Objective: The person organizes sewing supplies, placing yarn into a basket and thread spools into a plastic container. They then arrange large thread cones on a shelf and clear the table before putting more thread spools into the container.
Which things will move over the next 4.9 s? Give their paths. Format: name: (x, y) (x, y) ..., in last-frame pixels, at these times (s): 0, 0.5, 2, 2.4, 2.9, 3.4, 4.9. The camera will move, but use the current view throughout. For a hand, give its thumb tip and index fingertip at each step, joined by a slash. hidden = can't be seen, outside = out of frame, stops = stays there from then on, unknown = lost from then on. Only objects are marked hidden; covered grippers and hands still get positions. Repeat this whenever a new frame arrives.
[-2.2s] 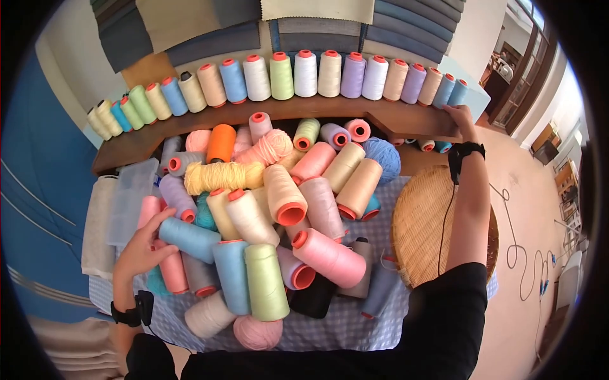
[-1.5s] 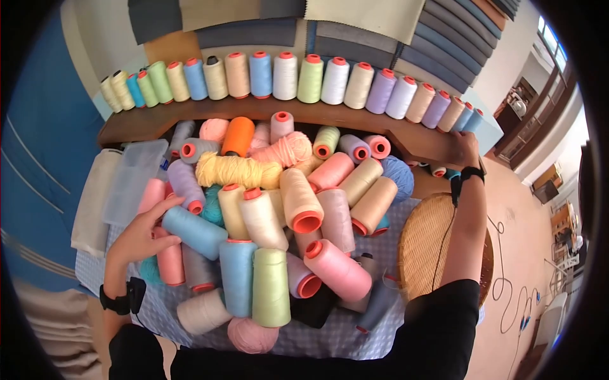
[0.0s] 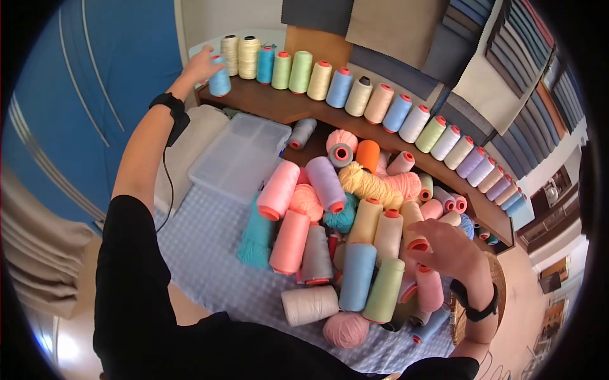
gray thread cone: (341, 155) (341, 155) (231, 75) (232, 72) (230, 66) stops
lavender thread cone: (325, 184) (325, 184) (319, 179) (319, 181) (312, 166) (248, 76) (245, 66)
gray thread cone: (303, 133) (303, 133) (303, 133) (303, 133) (303, 133) (303, 133) (298, 97)
left hand: (224, 65)/(213, 49) (221, 60)/(215, 54) (238, 65)/(228, 57) (235, 63)/(229, 53) (309, 187)/(333, 157) (257, 77)/(243, 70) (305, 86)/(300, 81)
right hand: (413, 256)/(416, 232) (413, 258)/(421, 221) (326, 222)/(321, 202) (332, 225)/(324, 203) (330, 174)/(327, 150) (389, 252)/(394, 224) (383, 277)/(390, 251)

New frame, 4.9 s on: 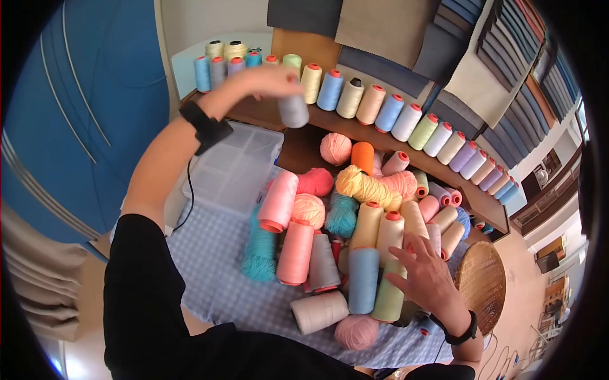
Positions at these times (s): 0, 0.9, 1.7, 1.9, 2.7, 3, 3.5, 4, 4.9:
gray thread cone: (293, 104) (256, 82) stops
light green thread cone: (390, 292) (401, 282) (275, 86) (274, 87) (276, 82) stops
dusty pink thread cone: (396, 162) (396, 162) (396, 162) (397, 162) (337, 119) (300, 92) (297, 88) stops
pale yellow thread cone: (366, 225) (366, 225) (366, 225) (366, 225) (366, 225) (366, 225) (367, 228) (371, 187) (322, 98)
cream thread cone: (391, 237) (391, 237) (391, 237) (391, 237) (391, 237) (391, 237) (391, 237) (391, 237) (381, 223)
left hand: (299, 92)/(292, 86) (263, 70)/(258, 57) (287, 90)/(270, 79) (281, 90)/(265, 77) (328, 137)/(331, 106) (304, 103)/(288, 91) (301, 104)/(287, 101) (360, 201)/(375, 173) (325, 104)/(329, 78)
right hand: (390, 279)/(396, 254) (396, 280)/(420, 266) (397, 156)/(403, 139) (395, 169)/(401, 157) (339, 113)/(345, 98) (361, 157)/(359, 143) (363, 224)/(372, 199) (372, 193)/(379, 167) (379, 221)/(387, 195)

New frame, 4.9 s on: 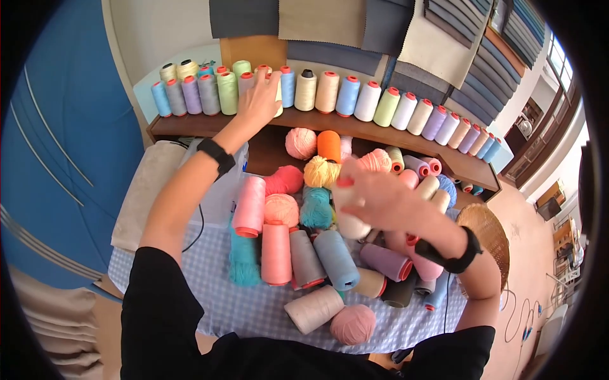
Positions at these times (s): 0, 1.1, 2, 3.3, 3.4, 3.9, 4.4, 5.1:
cream thread cone: (349, 209) (293, 96) hidden hidden hidden (295, 99) stops
pink thread cone: (250, 205) (279, 131) (318, 101) stops
light blue thread cone: (337, 260) (337, 260) (370, 201) (341, 104) stops
peach thread cone: (390, 209) (390, 209) (390, 209) (390, 209) (392, 203) (398, 91) (367, 111) (363, 110)
left hand: (278, 102)/(276, 76) (287, 135)/(277, 100) (320, 104)/(325, 75) (299, 114)/(324, 84) (301, 114)/(326, 85) (297, 116)/(315, 84) (300, 145)/(310, 106) (295, 248)/(284, 223)
right hand: (346, 208)/(349, 179) (304, 117)/(303, 104) (360, 179)/(367, 158) (382, 208)/(398, 181) (384, 229)/(397, 199) (412, 94)/(406, 95) (358, 124)/(372, 111) (317, 247)/(321, 222)

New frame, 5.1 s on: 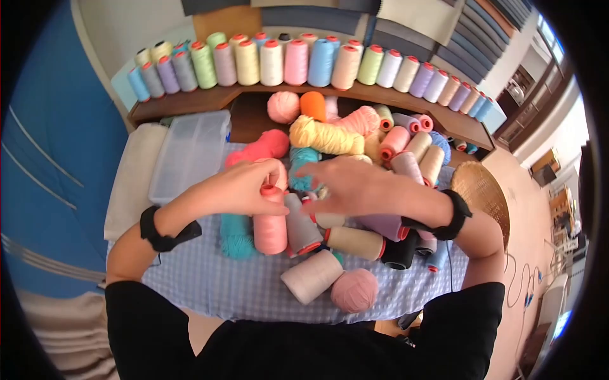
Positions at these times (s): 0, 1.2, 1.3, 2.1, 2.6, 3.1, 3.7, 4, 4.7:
coral pink thread cone: (270, 221) (367, 73) stops
gray thread cone: (302, 227) (308, 229) (307, 228) (395, 76) (389, 78) stops
pale pink thread cone: (407, 168) (407, 168) (407, 168) (407, 168) (407, 168) (413, 179) (441, 82) (412, 83) (408, 83)
left hand: (284, 211)/(270, 185) (285, 228)/(312, 208) (286, 236)/(304, 211) (321, 186)/(331, 142) (310, 201)/(322, 162) (310, 224)/(323, 197) (313, 223)/(324, 194) (301, 227)/(312, 197) (317, 236)/(330, 202)
right hand: (307, 208)/(310, 182) (364, 72)/(376, 73) (369, 75)/(380, 81) (384, 75)/(395, 76) (394, 92)/(403, 107) (396, 178)/(403, 161) (433, 79)/(427, 84) (402, 93)/(417, 86) (414, 211)/(405, 183)

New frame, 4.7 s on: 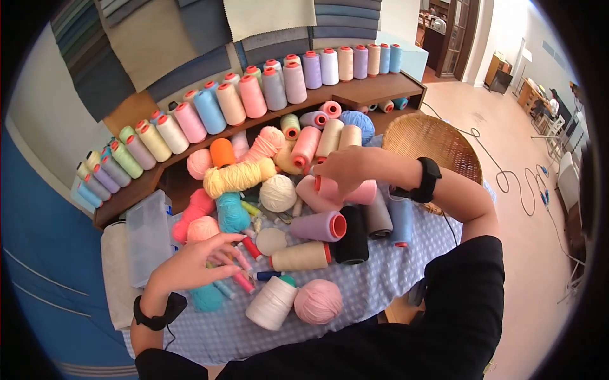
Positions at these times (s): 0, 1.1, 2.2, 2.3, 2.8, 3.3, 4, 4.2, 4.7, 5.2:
pink thread cone: (348, 190) (315, 77) stops
peach thread cone: (350, 138) (349, 152) (333, 73) stops
beige thread cone: (329, 139) (329, 139) (329, 139) (332, 143) (357, 91) (351, 71) stops
coral pink thread cone: (305, 147) (305, 147) (305, 147) (305, 147) (305, 147) (305, 147) (305, 147) (303, 153) (384, 65) (366, 70)
left hand: (238, 272)/(242, 238) (236, 275)/(241, 243) (228, 267)/(232, 235) (231, 268)/(235, 236) (232, 277)/(235, 244) (234, 276)/(236, 245) (248, 279)/(255, 246) (242, 284)/(247, 249) (250, 272)/(255, 240) (259, 259)/(259, 229)
right hand: (341, 204)/(323, 180) (337, 140)/(354, 136) (333, 105)/(350, 104) (328, 127)/(343, 121) (348, 79)/(354, 70) (349, 65)/(360, 52) (320, 137)/(308, 123) (314, 156)/(293, 146) (375, 67)/(387, 70) (363, 75)/(366, 70)

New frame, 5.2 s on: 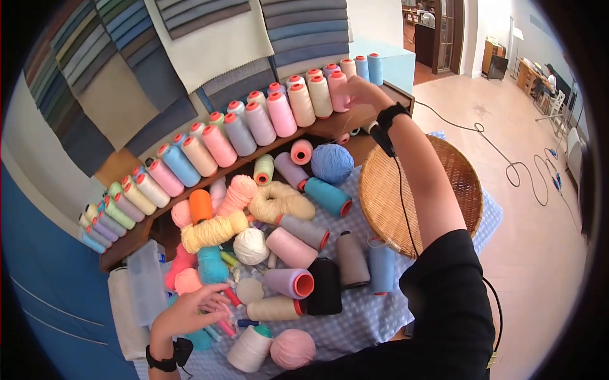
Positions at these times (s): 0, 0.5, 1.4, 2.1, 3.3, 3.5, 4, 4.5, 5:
salmon pink thread cone: (301, 152) (300, 154) (198, 203) (137, 261) (168, 255) (164, 252) (214, 312) (198, 267) (371, 80)
left hand: (226, 317)/(227, 288) (237, 321)/(238, 287) (221, 226)/(203, 184) (160, 270)/(123, 245) (182, 260)/(146, 246) (185, 269)/(154, 239) (203, 327)/(206, 289) (205, 289)/(201, 249) (241, 281)/(250, 251)
right hand: (336, 99)/(341, 91) (300, 162)/(296, 145) (207, 179)/(196, 152) (163, 240)/(156, 221) (203, 275)/(194, 266) (208, 287)/(205, 282) (233, 284)/(233, 279) (193, 276)/(198, 225) (357, 77)/(371, 66)

